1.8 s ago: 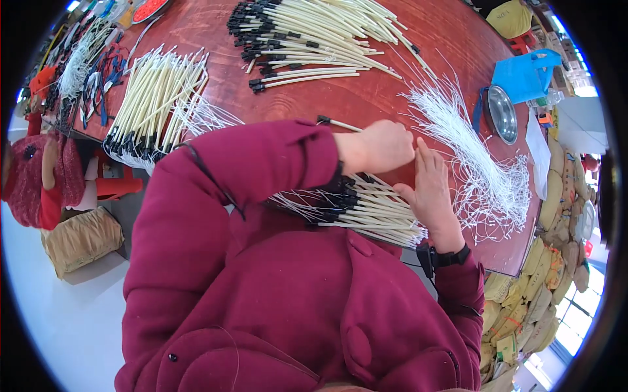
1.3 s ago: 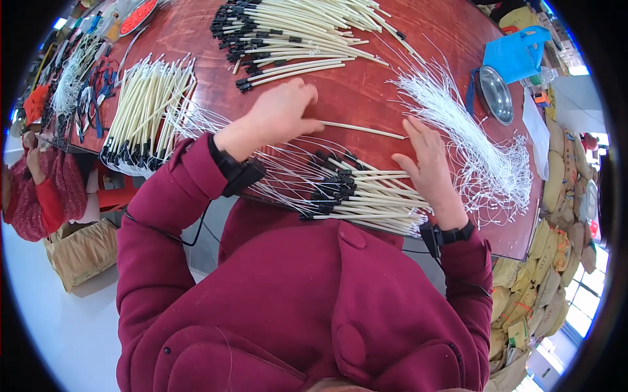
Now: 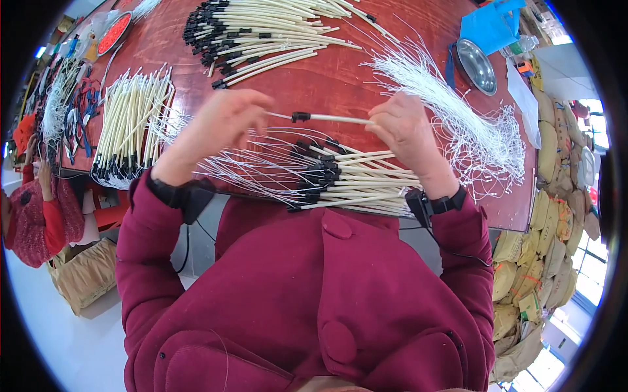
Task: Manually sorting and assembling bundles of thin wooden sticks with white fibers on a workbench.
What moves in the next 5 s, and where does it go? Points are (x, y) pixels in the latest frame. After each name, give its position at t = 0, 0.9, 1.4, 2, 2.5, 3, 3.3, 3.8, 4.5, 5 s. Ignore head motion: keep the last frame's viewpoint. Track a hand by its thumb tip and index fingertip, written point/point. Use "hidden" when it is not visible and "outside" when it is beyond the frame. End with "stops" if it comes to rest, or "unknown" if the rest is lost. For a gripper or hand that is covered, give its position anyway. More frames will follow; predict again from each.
cream stick with black tip: (339, 119) (371, 154) (371, 154) hidden hidden hidden hidden hidden hidden hidden
cream stick with black tip: (267, 68) (267, 68) (267, 68) (267, 68) (266, 73) (223, 108) (210, 120) (214, 120) (322, 108) (325, 108)
thin white string: hidden (406, 114) (357, 108) (332, 110) (332, 112) (330, 110) stops
left hand: (264, 114)/(276, 112) (374, 116)/(376, 105) (299, 98)/(298, 97) (272, 103)/(270, 97) (292, 66)/(295, 61) (248, 100)/(247, 95) (233, 114)/(232, 110) (235, 115)/(234, 111) (356, 125)/(362, 117) (273, 108)/(269, 93)
right hand: (371, 128)/(377, 125) (425, 151)/(427, 130) (412, 142)/(412, 118) (387, 150)/(393, 116) (390, 147)/(394, 117) (388, 144)/(394, 115) (385, 146)/(394, 117) (383, 146)/(392, 116) (367, 160)/(382, 111) (375, 136)/(378, 102)

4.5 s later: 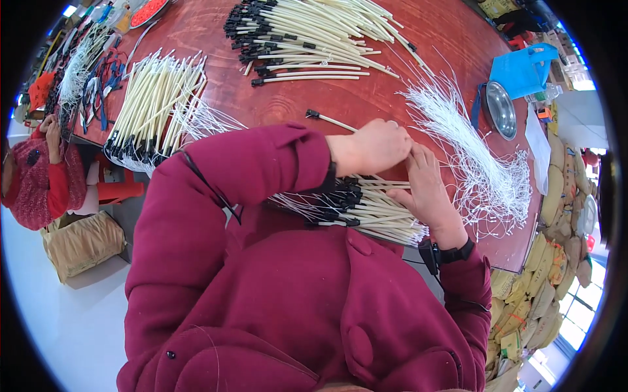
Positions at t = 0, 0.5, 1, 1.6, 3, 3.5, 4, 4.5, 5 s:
cream stick with black tip: (353, 129) (358, 131) (356, 132) (395, 182) (375, 182) hidden hidden hidden hidden
cream stick with black tip: (306, 77) (306, 77) (306, 77) (306, 77) (306, 77) (306, 77) (309, 81) (238, 108) (265, 110)
thin white string: (358, 131) (357, 131) (356, 132) (298, 139) hidden hidden hidden hidden hidden
left hand: (382, 152)/(389, 145) (308, 121)/(307, 105) (305, 113)/(307, 107) (152, 93)/(151, 89) (292, 116)/(299, 112) (310, 109)/(312, 100) (336, 83)/(338, 79) (272, 105)/(274, 100) unknown
right hand: (387, 188)/(409, 143) (398, 166)/(408, 134) (400, 145)/(402, 145) (431, 209)/(435, 205) (408, 175)/(422, 142) (405, 183)/(421, 147) (400, 182)/(420, 146) stops

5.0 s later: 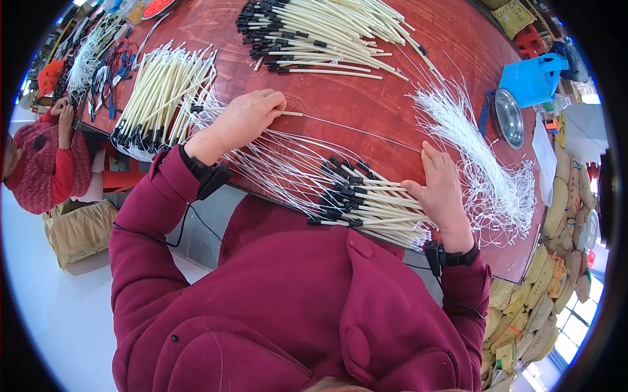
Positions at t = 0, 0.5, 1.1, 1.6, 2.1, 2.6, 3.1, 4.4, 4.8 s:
cream stick with black tip: (271, 106) (296, 110) (359, 123) (365, 137) (390, 182) (398, 185) hidden hidden hidden
thin white string: (363, 131) (369, 131) (364, 127) (365, 137) (298, 135) hidden hidden hidden hidden
thin white string: hidden hidden hidden hidden hidden hidden (425, 153) (391, 136) (392, 132)
right hand: (402, 183)/(426, 149) (399, 185)/(424, 148) (402, 168)/(415, 133) (390, 156)/(393, 147) (414, 214)/(419, 211) (429, 200)/(436, 178) (426, 190)/(431, 169) (416, 182)/(424, 156) (419, 174)/(433, 142)

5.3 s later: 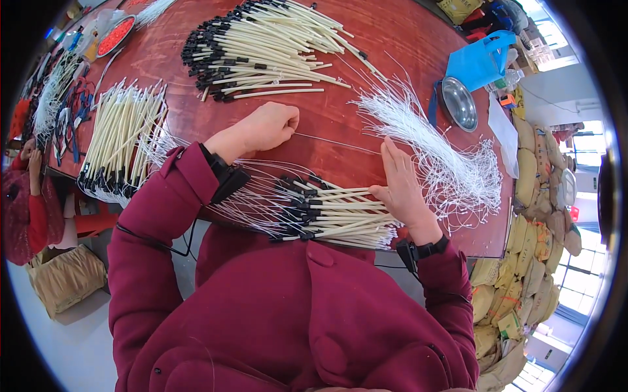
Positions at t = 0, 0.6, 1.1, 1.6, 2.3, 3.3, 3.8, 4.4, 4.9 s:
thin white string: (339, 143) (337, 143) (335, 141) (340, 138) (341, 140) (343, 139) (326, 137) (334, 138) (338, 142)
left hand: (289, 129)/(290, 128) (283, 128)/(288, 126) (282, 127)/(286, 121) (288, 127)/(288, 124) (287, 127)/(287, 125) (286, 128)/(287, 126) (243, 86)/(242, 86) (298, 96)/(298, 92) (303, 101)/(302, 95)

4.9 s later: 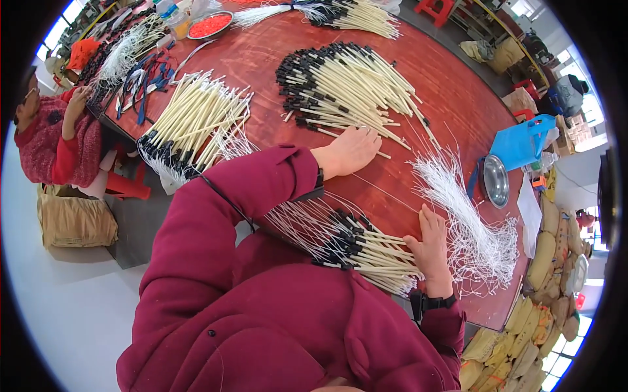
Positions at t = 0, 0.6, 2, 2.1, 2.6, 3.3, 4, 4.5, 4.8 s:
cream stick with black tip: (351, 140) (289, 146) (306, 154) (332, 162) (370, 186) (363, 186) (387, 235) (385, 237) hidden
thin white string: (387, 193) (380, 189) (380, 186) (383, 190) (382, 195) (375, 193) (318, 185) hidden hidden
left hand: (367, 149)/(367, 144) (302, 152)/(310, 150) (319, 163)/(325, 159) (348, 173)/(352, 170) (365, 157)/(362, 152) (327, 162)/(325, 159) (203, 107)/(200, 101) (401, 199)/(406, 191) (422, 211)/(425, 208)
right hand: (403, 238)/(422, 211) (401, 236)/(423, 211) (398, 243)/(423, 211) (395, 243)/(421, 210) (407, 227)/(427, 198) (393, 202)/(394, 201) (405, 270)/(412, 262) (412, 239)/(433, 223) (408, 247)/(428, 228)

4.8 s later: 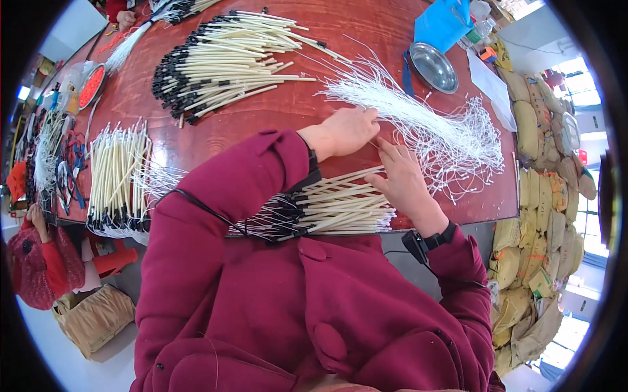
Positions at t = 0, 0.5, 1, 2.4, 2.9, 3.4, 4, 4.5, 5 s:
cream stick with black tip: hidden hidden hidden hidden hidden (292, 34) (188, 159) (195, 162) (197, 162)
thin white string: (378, 144) (361, 145) (344, 141) (311, 144) stops
left hand: (366, 135)/(368, 130) (346, 139)/(344, 132) (312, 127)/(311, 121) (261, 109)/(253, 104) (295, 39)/(294, 37) (309, 43)/(315, 40) (221, 150)/(226, 141) (229, 156)/(233, 146) (233, 155)/(237, 147)

